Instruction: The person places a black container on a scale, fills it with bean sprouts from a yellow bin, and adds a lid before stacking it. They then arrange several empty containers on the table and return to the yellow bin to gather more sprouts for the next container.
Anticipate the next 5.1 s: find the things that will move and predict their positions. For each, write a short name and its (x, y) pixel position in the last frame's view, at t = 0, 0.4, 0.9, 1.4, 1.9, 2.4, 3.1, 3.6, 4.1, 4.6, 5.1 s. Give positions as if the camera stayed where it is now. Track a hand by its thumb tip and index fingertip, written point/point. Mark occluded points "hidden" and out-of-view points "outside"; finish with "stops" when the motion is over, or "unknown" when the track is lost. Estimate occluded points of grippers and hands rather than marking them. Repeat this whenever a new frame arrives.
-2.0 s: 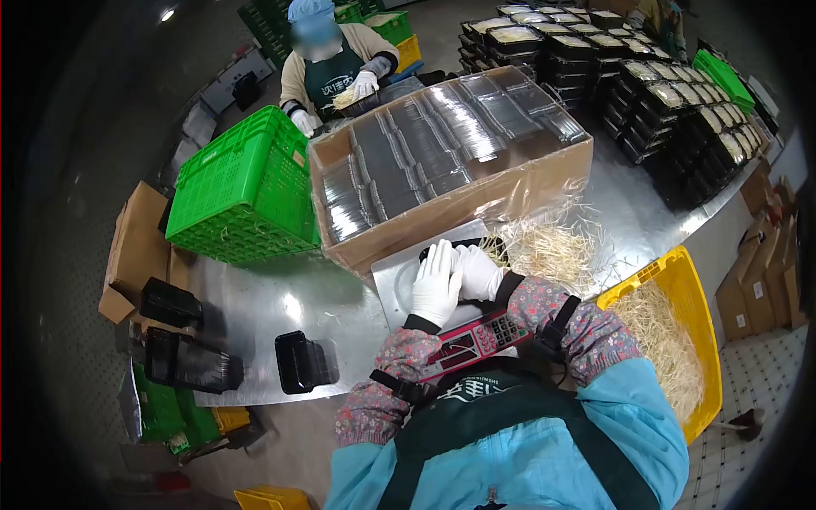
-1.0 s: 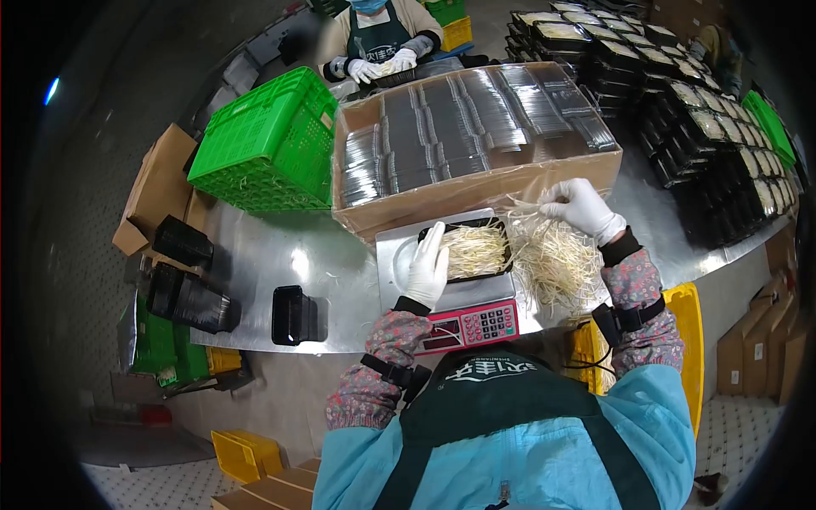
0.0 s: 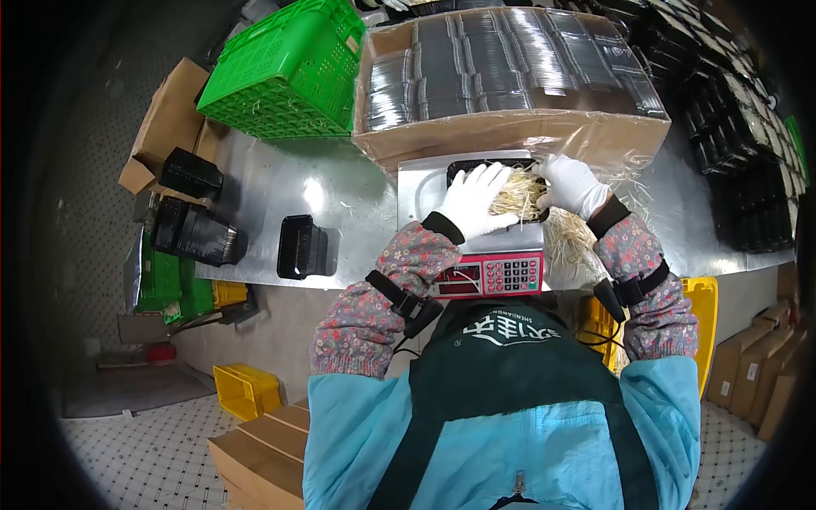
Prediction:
left hand: (510, 212)/(504, 167) (507, 211)/(498, 166) (478, 219)/(444, 154) (469, 180)/(476, 155) (501, 184)/(503, 170) (503, 186)/(505, 168) (467, 188)/(453, 157) (475, 201)/(474, 174) (482, 211)/(480, 182) (494, 208)/(488, 173) (459, 197)/(455, 173)
right hand: (544, 205)/(536, 173) (580, 170)/(581, 168) (526, 195)/(518, 173) (537, 212)/(521, 202) (503, 198)/(513, 168) (587, 211)/(596, 201) (495, 195)/(501, 184) (591, 173)/(588, 171) (548, 173)/(549, 143) (486, 203)/(504, 169) (559, 98)/(558, 67)

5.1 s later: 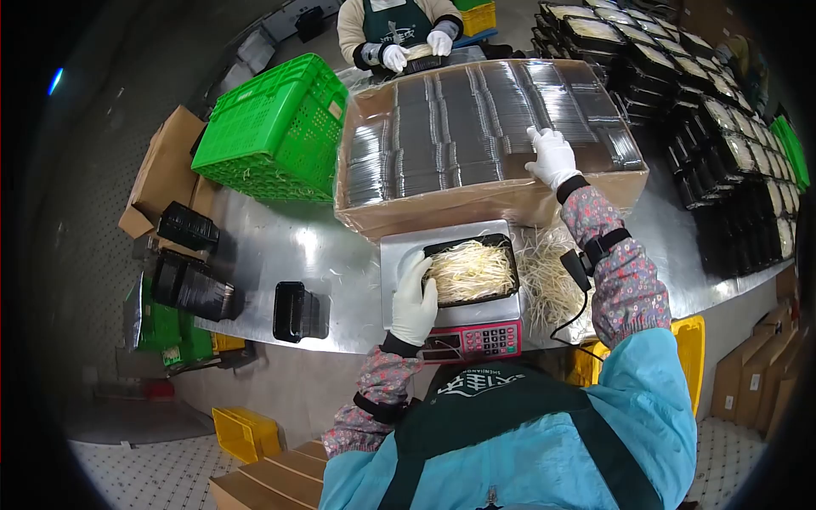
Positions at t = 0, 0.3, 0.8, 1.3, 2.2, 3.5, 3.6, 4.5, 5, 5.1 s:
black plastic tray: (471, 270) (470, 269) (471, 272) (471, 275) (467, 275) (486, 275) (511, 291) (713, 228) stops
clear plastic lid: hidden (530, 156) (554, 162) (515, 205) (467, 274) (487, 274) (512, 290) (714, 227) stops
left hand: (431, 282)/(427, 259) (482, 284)/(473, 248) (486, 291)/(476, 250) (446, 292)/(435, 263) (428, 284)/(424, 264) (443, 301)/(436, 300) (462, 300)/(457, 295) (474, 267)/(455, 241) (480, 259)/(464, 228) (378, 264)/(349, 249)
right hand: (533, 164)/(532, 132) (531, 154)/(530, 147) (596, 185)/(596, 162) (569, 224)/(573, 195) (515, 267)/(515, 242) (526, 303)/(537, 299) (554, 293)/(558, 275) (710, 240)/(710, 246) (718, 254)/(712, 251) (719, 250)/(712, 246)

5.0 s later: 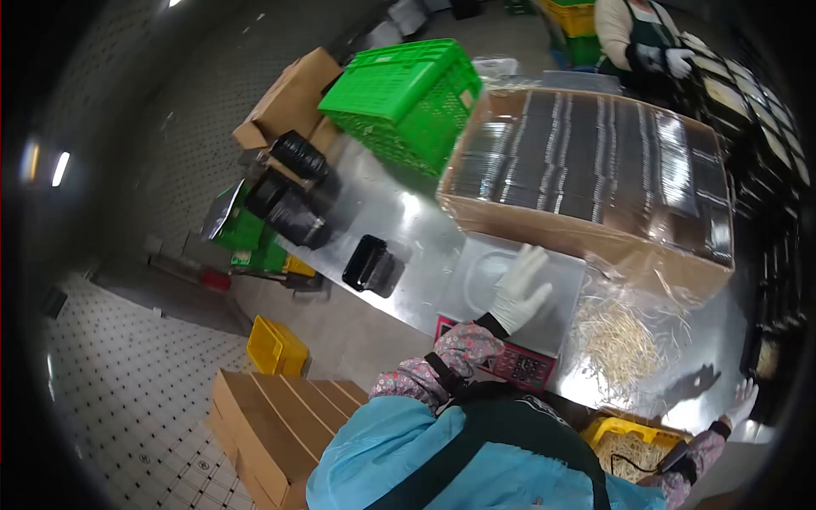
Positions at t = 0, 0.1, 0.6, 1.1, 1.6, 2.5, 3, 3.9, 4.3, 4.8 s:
black plastic tray: (367, 263) (367, 263) (360, 264) (636, 305) (647, 342) stops
left hand: (545, 288)/(542, 255) (458, 255)/(437, 231) (358, 277)/(359, 276) (592, 317)/(595, 314) (631, 416)/(643, 412) (639, 452)/(643, 455) (632, 478)/(656, 468) (581, 461)/(619, 465) (604, 481)/(612, 481) (598, 492)/(624, 500)
right hand: (758, 388)/(755, 382) (760, 384)/(758, 377) (706, 332)/(710, 317) (665, 502)/(675, 491) outside outside outside/(646, 499) (574, 498)/(610, 499) outside (586, 494)/(630, 493)

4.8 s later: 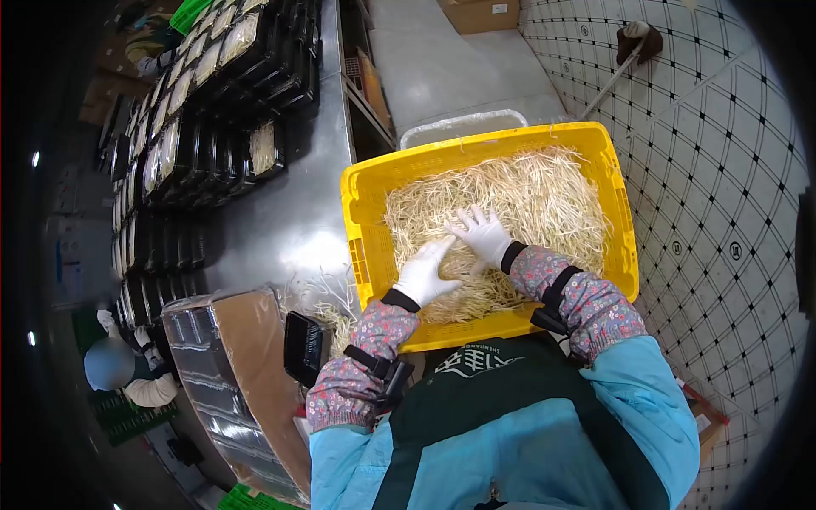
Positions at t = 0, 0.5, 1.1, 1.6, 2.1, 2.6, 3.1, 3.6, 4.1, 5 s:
black plastic tray: (305, 348) (305, 348) (305, 348) (305, 348) (310, 342) (311, 340) (305, 379) (318, 442) (329, 471) (324, 481)
handful of bean sprouts: (459, 258) (471, 257) (454, 269) (421, 294) (427, 269) (430, 279) (433, 282) (316, 483) (324, 492) (318, 499)
left hand: (456, 287)/(450, 236) (456, 271)/(444, 255) (427, 293)/(416, 268) (289, 388)/(274, 390) (299, 389)/(294, 393) (304, 373)/(304, 371) (287, 413)/(277, 413) (318, 456)/(292, 455) (337, 480)/(314, 483) (334, 483)/(317, 483)
right hand: (478, 276)/(448, 221) (499, 247)/(493, 241) (473, 255)/(454, 224) (449, 316)/(418, 261) (454, 273)/(435, 232) (457, 280)/(439, 248) (455, 280)/(429, 236) (323, 444)/(300, 442) (344, 470)/(322, 472) (289, 440)/(284, 434)

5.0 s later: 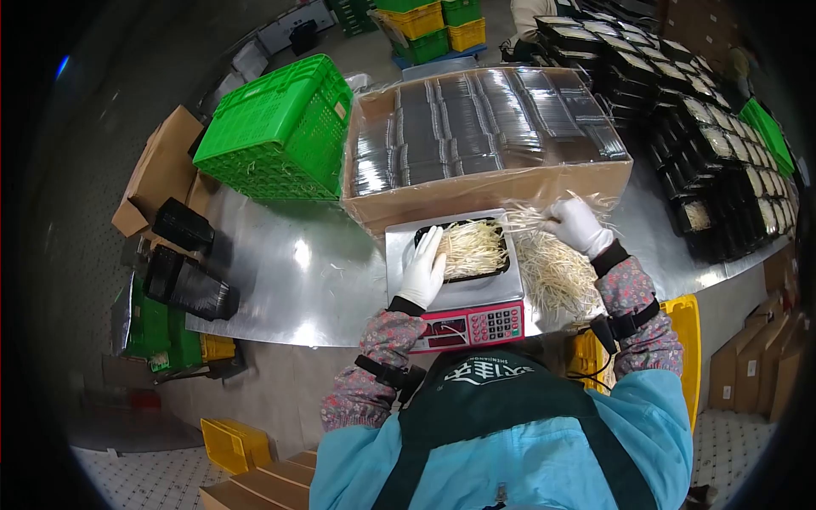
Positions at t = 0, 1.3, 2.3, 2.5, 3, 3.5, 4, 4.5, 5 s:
clear plastic lid: hidden hidden hidden hidden hidden hidden (521, 146) (471, 225) (479, 203)
left hand: (442, 256)/(438, 230) (421, 243)/(409, 217) (453, 242)/(433, 211) (478, 264)/(469, 233) (480, 265)/(460, 221) (477, 270)/(463, 227) (397, 247)/(386, 230) (420, 231)/(418, 215) (349, 242)/(344, 229)
right hand: (544, 227)/(545, 220) (482, 231)/(482, 223) (564, 245)/(566, 244) (557, 238)/(558, 236) (479, 238)/(481, 210) (457, 248)/(466, 222) (534, 139)/(534, 136) (527, 226)/(521, 206) (542, 222)/(542, 224)

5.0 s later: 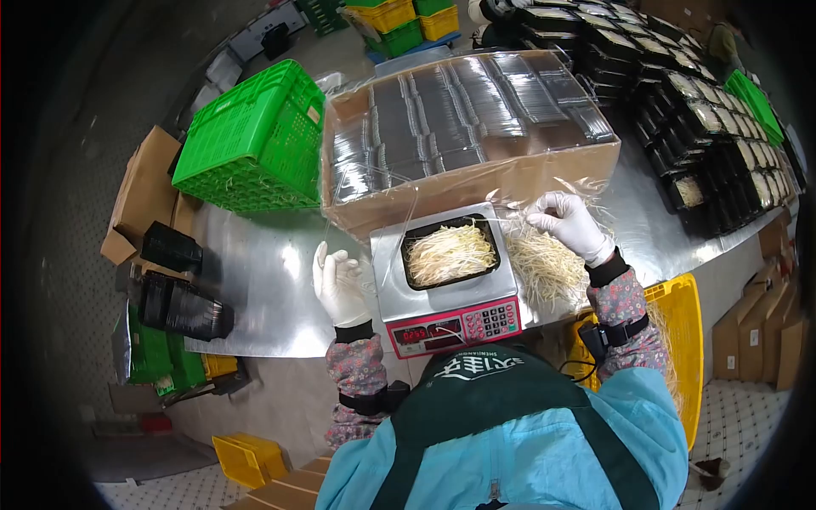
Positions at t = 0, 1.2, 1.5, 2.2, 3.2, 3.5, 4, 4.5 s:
black plastic tray: (450, 252) (448, 255) (446, 255) (598, 238) hidden hidden hidden hidden
clear plastic lid: (462, 204) (448, 254) (446, 253) (600, 236) hidden hidden hidden hidden
handful of bean sprouts: (450, 254) (448, 257) (446, 256) (597, 238) hidden hidden hidden hidden
left hand: (331, 257)/(325, 243) (402, 246)/(405, 244) (407, 265)/(404, 266) (541, 221)/(539, 203) (408, 259)/(405, 249) (280, 323)/(267, 321) (213, 387)/(215, 386) (190, 389)/(193, 389)
right hand: (529, 219)/(530, 220) (470, 219)/(473, 222) (483, 235)/(494, 242) (630, 245)/(624, 240) (674, 197)/(670, 193) (639, 150)/(634, 139) (317, 208)/(328, 185) (235, 287)/(233, 279)

